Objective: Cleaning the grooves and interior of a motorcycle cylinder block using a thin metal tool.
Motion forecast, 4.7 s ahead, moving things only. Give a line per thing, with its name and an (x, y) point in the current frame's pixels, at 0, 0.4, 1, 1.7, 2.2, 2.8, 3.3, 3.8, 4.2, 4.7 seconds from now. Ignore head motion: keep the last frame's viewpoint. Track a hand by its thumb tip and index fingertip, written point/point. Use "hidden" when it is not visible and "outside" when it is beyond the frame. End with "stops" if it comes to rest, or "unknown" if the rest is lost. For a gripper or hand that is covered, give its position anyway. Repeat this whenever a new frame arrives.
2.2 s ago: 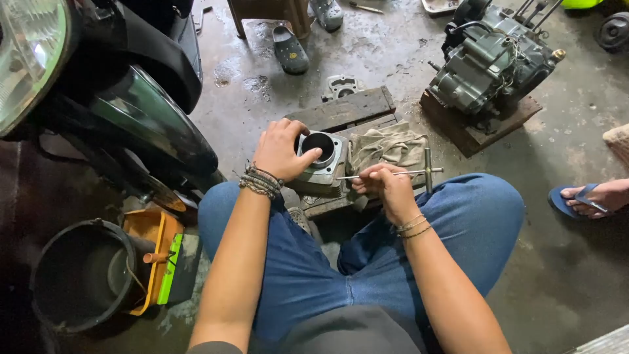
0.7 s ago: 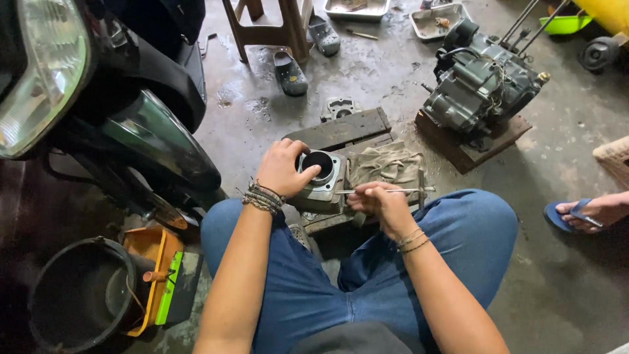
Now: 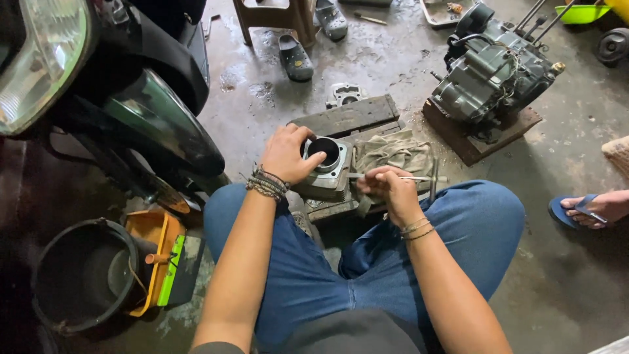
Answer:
thin metal T-handle tool: (403, 178) (406, 179) (403, 181) (404, 181) (403, 180) (402, 179) (401, 181) (400, 183) (406, 183) (375, 176)
left hand: (323, 156)/(312, 139) (323, 157)/(313, 141) (323, 156)/(314, 141) (323, 156)/(314, 141) (323, 157)/(315, 142) (324, 157)/(315, 142) (325, 157)/(315, 142) (324, 156)/(315, 141) (329, 159)/(321, 138) (311, 178)/(306, 158)
right hand: (379, 175)/(368, 174) (383, 174)/(373, 172) (380, 180)/(369, 179) (380, 178)/(370, 179) (380, 178)/(370, 176) (378, 179)/(369, 177) (380, 179)/(370, 179) (377, 180)/(367, 179) (384, 176)/(373, 173) (355, 168)/(346, 167)

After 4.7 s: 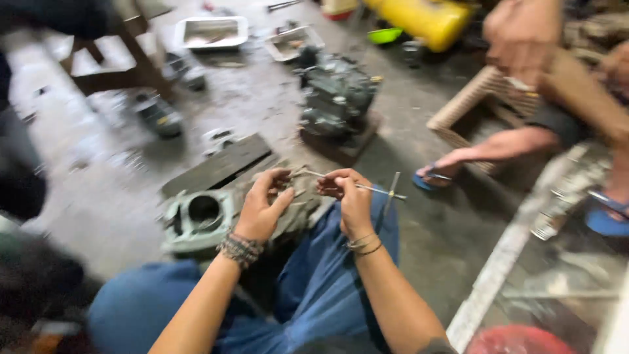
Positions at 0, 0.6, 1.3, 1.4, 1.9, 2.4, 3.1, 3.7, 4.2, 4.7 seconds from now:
thin metal T-handle tool: (358, 185) (331, 190) (376, 177) (379, 180) (376, 187) (377, 189) (373, 190) stops
left hand: (294, 191)/(289, 171) (244, 181)/(254, 174) (265, 141)/(281, 131) (268, 137)/(283, 127) (299, 151)/(293, 141) (301, 157)/(288, 147) (304, 161)/(289, 148) stops
right hand: (338, 179)/(329, 177) (311, 185)/(302, 184) (353, 173)/(346, 169) (356, 177)/(350, 173) (349, 187)/(342, 181) (350, 187)/(341, 182) (347, 192)/(338, 189) (348, 192)/(338, 189) (344, 195)/(334, 193) (346, 199)/(332, 197)

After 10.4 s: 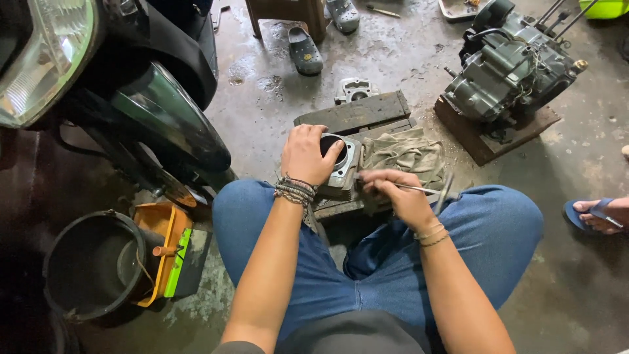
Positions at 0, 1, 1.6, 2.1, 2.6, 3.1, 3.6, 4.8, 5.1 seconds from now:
right hand: (374, 182)/(361, 178) (376, 180)/(362, 175) (376, 185)/(363, 182) (378, 183)/(365, 180) (379, 182)/(365, 179) (378, 186)/(365, 183) (378, 190)/(365, 191) (374, 184)/(362, 179) (372, 187)/(357, 184)

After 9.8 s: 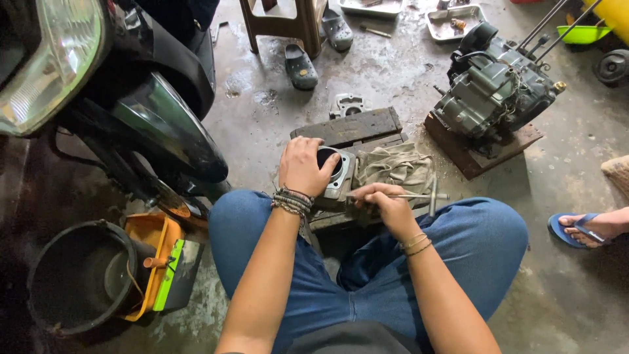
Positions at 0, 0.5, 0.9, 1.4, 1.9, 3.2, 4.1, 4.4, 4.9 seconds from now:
right hand: (369, 198)/(355, 196) (368, 202)/(355, 200) (372, 188)/(361, 184) (371, 192)/(360, 189) (369, 191)/(357, 187) (371, 192)/(360, 188) (371, 197)/(359, 197) stops

